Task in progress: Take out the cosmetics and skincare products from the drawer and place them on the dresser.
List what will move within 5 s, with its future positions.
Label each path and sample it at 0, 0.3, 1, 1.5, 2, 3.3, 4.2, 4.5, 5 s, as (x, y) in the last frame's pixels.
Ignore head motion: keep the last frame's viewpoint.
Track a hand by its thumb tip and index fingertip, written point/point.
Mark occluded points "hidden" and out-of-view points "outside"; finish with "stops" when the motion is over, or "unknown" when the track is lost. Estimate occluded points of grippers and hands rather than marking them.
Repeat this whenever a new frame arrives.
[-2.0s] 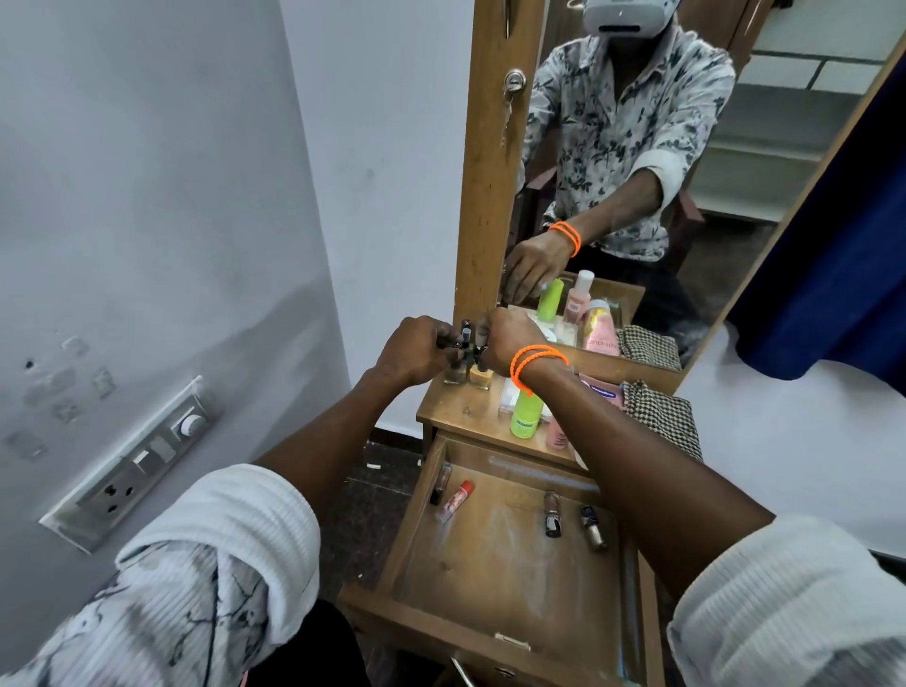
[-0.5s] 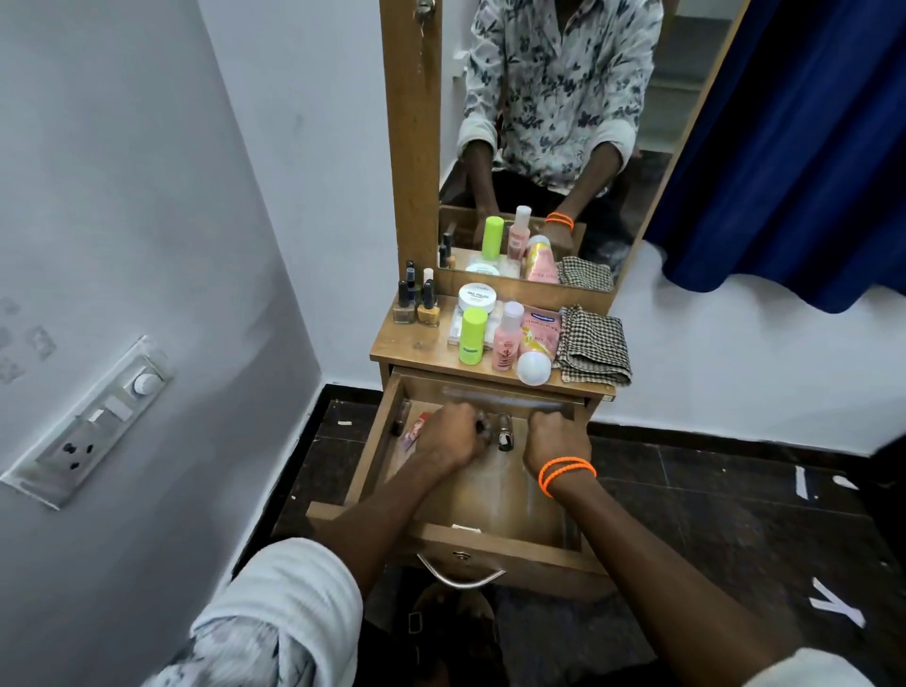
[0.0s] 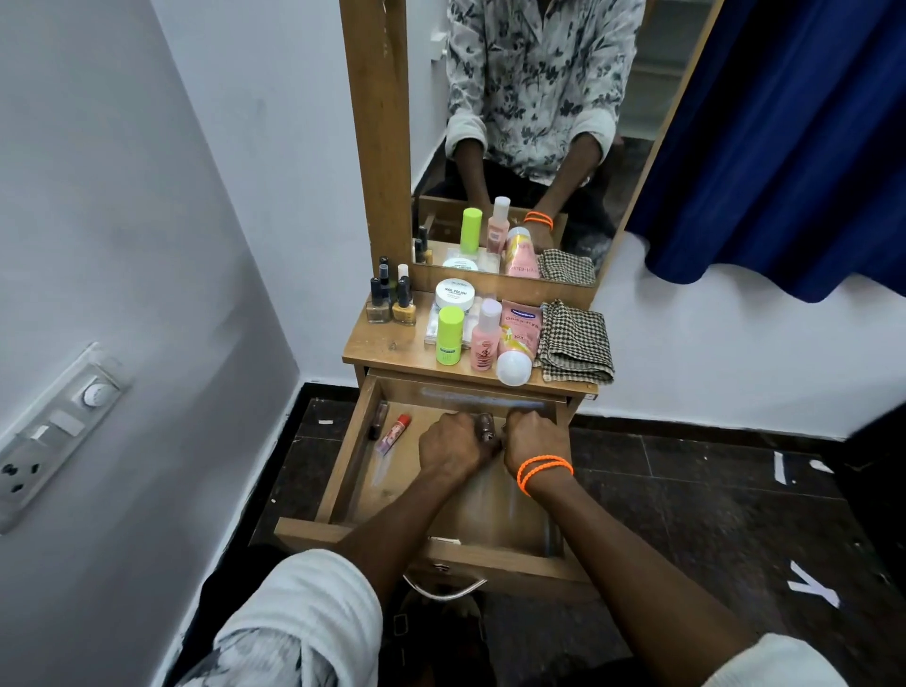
clear glitter nail polish bottle: (487, 429) (485, 429) (430, 404) (398, 392) (376, 335) (377, 320) stops
black-capped shimmer nail polish bottle: hidden (501, 433) (460, 421) (426, 412) (387, 328) hidden (403, 316) stops
red and pink lip balm: (394, 433) (394, 433) (394, 433) (394, 433) (394, 433) (394, 433) (397, 447) (400, 459) (410, 453)
left hand: (493, 440)/(471, 436) (486, 431)/(464, 427) (445, 413)/(434, 411) (402, 380)/(394, 375) (375, 325)/(370, 324) (371, 285)/(354, 288) (385, 405)/(391, 407) (387, 423)/(383, 421) (384, 414)/(379, 411)
right hand: (521, 433)/(514, 432) (507, 441)/(512, 426) (473, 441)/(479, 419) (424, 426)/(430, 404) (396, 325)/(386, 317) (389, 300)/(391, 286) (416, 446)/(396, 436) (407, 449)/(398, 442) (426, 450)/(411, 436)

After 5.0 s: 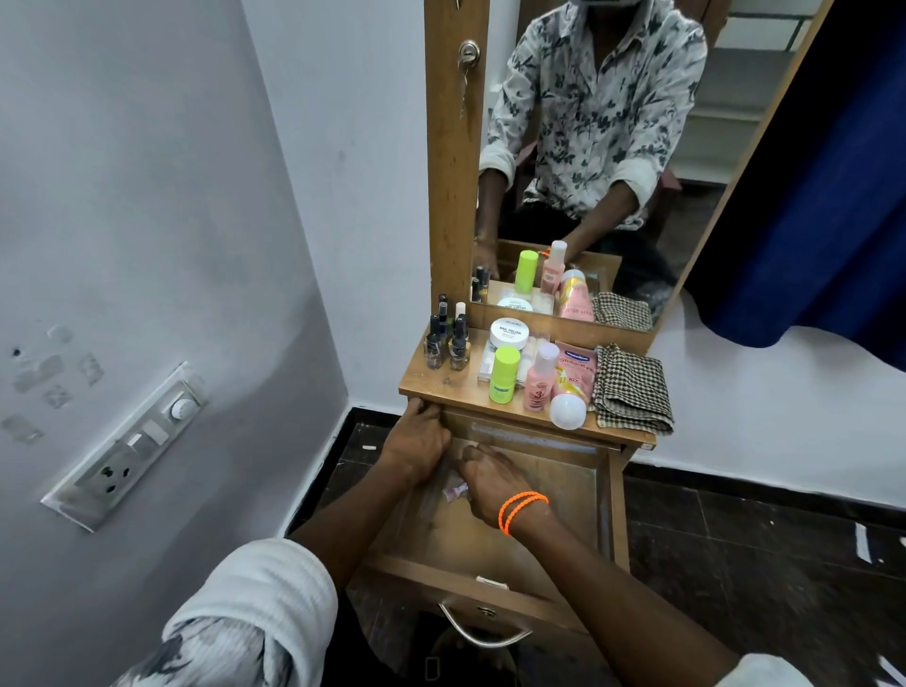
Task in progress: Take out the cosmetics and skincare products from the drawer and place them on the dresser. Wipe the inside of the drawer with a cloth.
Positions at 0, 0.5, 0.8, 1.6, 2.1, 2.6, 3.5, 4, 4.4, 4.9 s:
red and pink lip balm: (457, 489) (459, 470) (470, 469) (483, 450) (449, 392) (441, 365) stops
left hand: (434, 447)/(428, 444) (448, 439)/(445, 440) (447, 439)/(442, 434) (435, 434)/(437, 433) (430, 375)/(431, 364) (432, 356)/(425, 347) (422, 310)/(424, 317) (559, 286)/(558, 291) (636, 359)/(626, 354) (664, 418)/(640, 391)
right hand: (474, 487)/(460, 472) (471, 479)/(459, 451) (480, 479)/(466, 454) (487, 464)/(483, 459) (460, 392)/(455, 389) (445, 359)/(444, 348) (451, 312)/(456, 310) (599, 289)/(605, 300) (652, 382)/(654, 376) (668, 399)/(653, 392)

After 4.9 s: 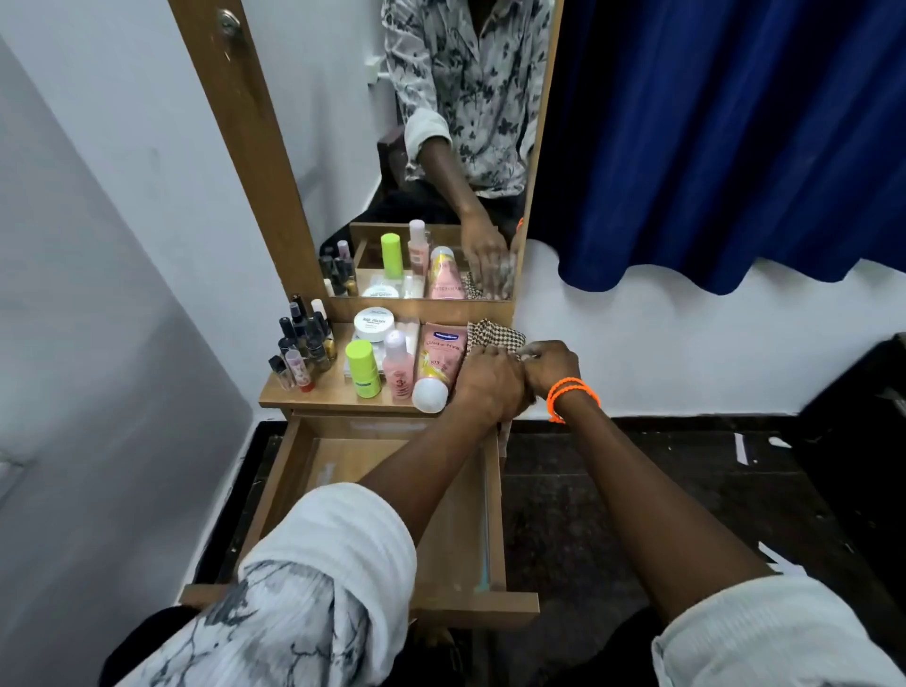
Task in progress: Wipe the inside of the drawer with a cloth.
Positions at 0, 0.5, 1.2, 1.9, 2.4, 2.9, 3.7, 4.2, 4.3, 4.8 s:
checkered cloth: (498, 344) (498, 364) (500, 365) (525, 368) (528, 400) (514, 453) (375, 481) (391, 468) (384, 483) (324, 464)
pink tube with white cap: (439, 364) (439, 364) (448, 356) (460, 350) (462, 347) (453, 361) stops
left hand: (526, 383)/(505, 360) (520, 418)/(515, 377) (489, 410)/(486, 394) (509, 388)/(474, 388) (511, 384)/(480, 382) (481, 453)/(453, 440) (379, 436)/(390, 458) (252, 425)/(265, 457) (258, 437)/(281, 468) (267, 438)/(302, 470)
right hand: (528, 363)/(516, 359) (530, 370)/(527, 391) (492, 366)/(514, 364) (541, 366)/(558, 357) (537, 382)/(547, 382) (521, 438)/(534, 422) (354, 537)/(375, 453) (409, 498)/(392, 452) (398, 518)/(378, 479) (336, 493)/(324, 445)

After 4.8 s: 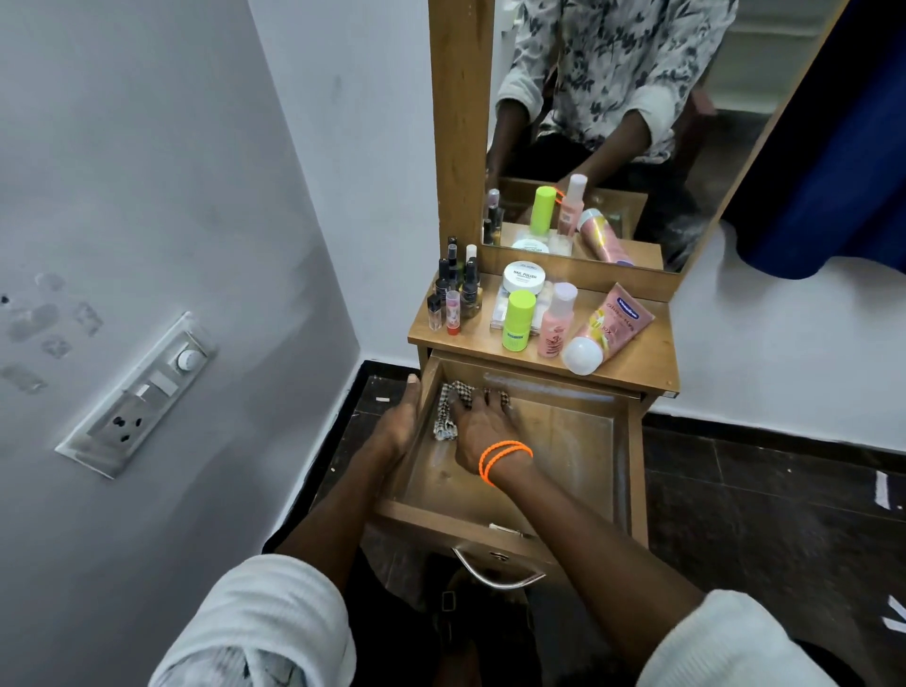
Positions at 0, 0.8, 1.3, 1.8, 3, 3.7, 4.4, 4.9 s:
checkered cloth: (459, 408) (464, 476) (478, 444) (494, 461) (430, 467) (419, 368) (440, 402) (460, 402)
left hand: (414, 371)/(433, 409) (419, 377)/(441, 418) (419, 379)/(437, 419) (417, 377)/(431, 414) (416, 374)/(441, 416) (413, 396)/(429, 405) (408, 375)/(435, 403) (408, 379)/(442, 409)
right hand: (467, 437)/(459, 390) (494, 470)/(480, 452) (495, 452)/(481, 441) (512, 466)/(504, 468) (419, 475)/(429, 466) (423, 394)/(424, 362) (454, 426)/(444, 408) (486, 390)/(484, 387)

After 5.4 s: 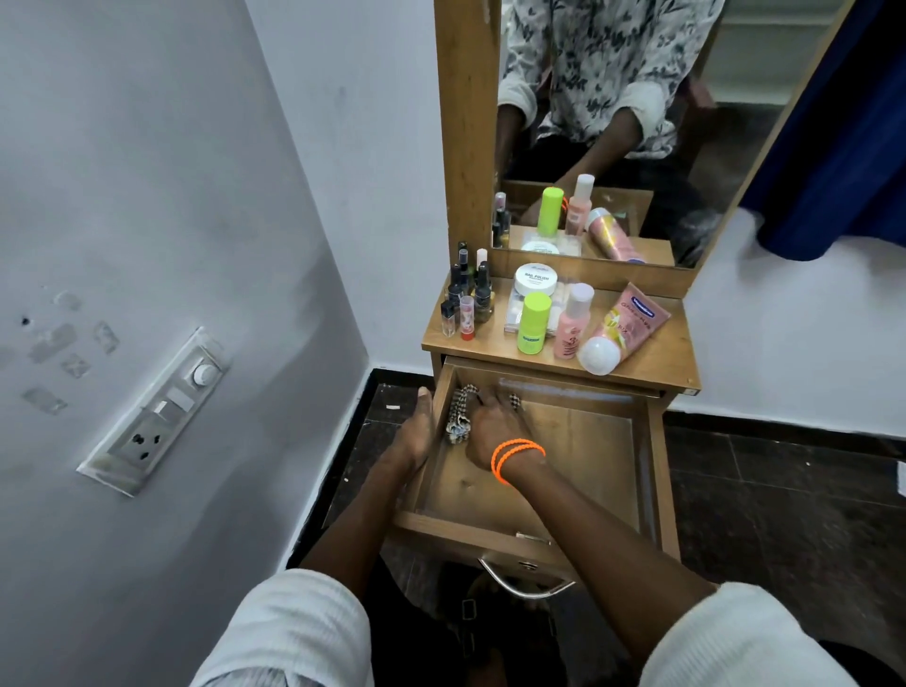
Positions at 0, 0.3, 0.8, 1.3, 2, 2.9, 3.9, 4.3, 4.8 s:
checkered cloth: (464, 412) (458, 412) (460, 412) (458, 416) (452, 491) (526, 441) (583, 527) (503, 487) (483, 388)
right hand: (476, 438)/(477, 399) (465, 431)/(468, 382) (474, 422)/(461, 397) (469, 430)/(472, 397) (473, 494)/(469, 473) (534, 460)/(539, 441) (609, 515)/(619, 519) (520, 502)/(505, 477) (476, 430)/(479, 425)

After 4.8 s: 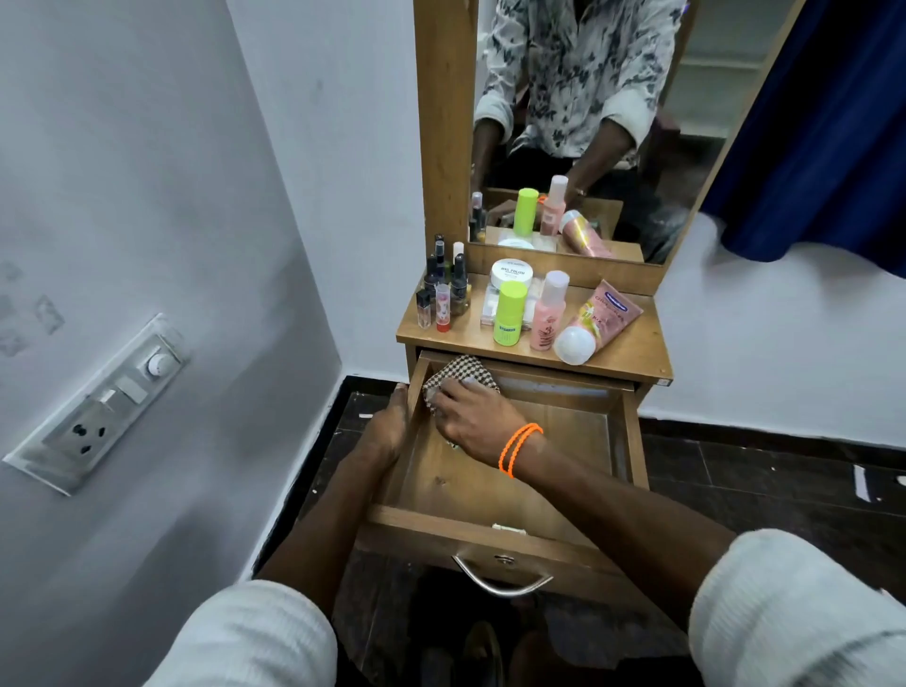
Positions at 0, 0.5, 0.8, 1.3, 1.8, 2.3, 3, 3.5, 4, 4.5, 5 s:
checkered cloth: (459, 380) (510, 393) (568, 406) (468, 388) (558, 403) (564, 398) (548, 419) (560, 434) (574, 395) (565, 410) (557, 426)
right hand: (451, 422)/(454, 418) (512, 424)/(510, 415) (562, 422)/(562, 420) (470, 404)/(466, 396) (562, 412)/(558, 404) (569, 413)/(564, 411) (572, 421)/(552, 401) (587, 457)/(574, 414) (594, 413)/(593, 375) (582, 411)/(577, 414) (574, 432)/(565, 432)

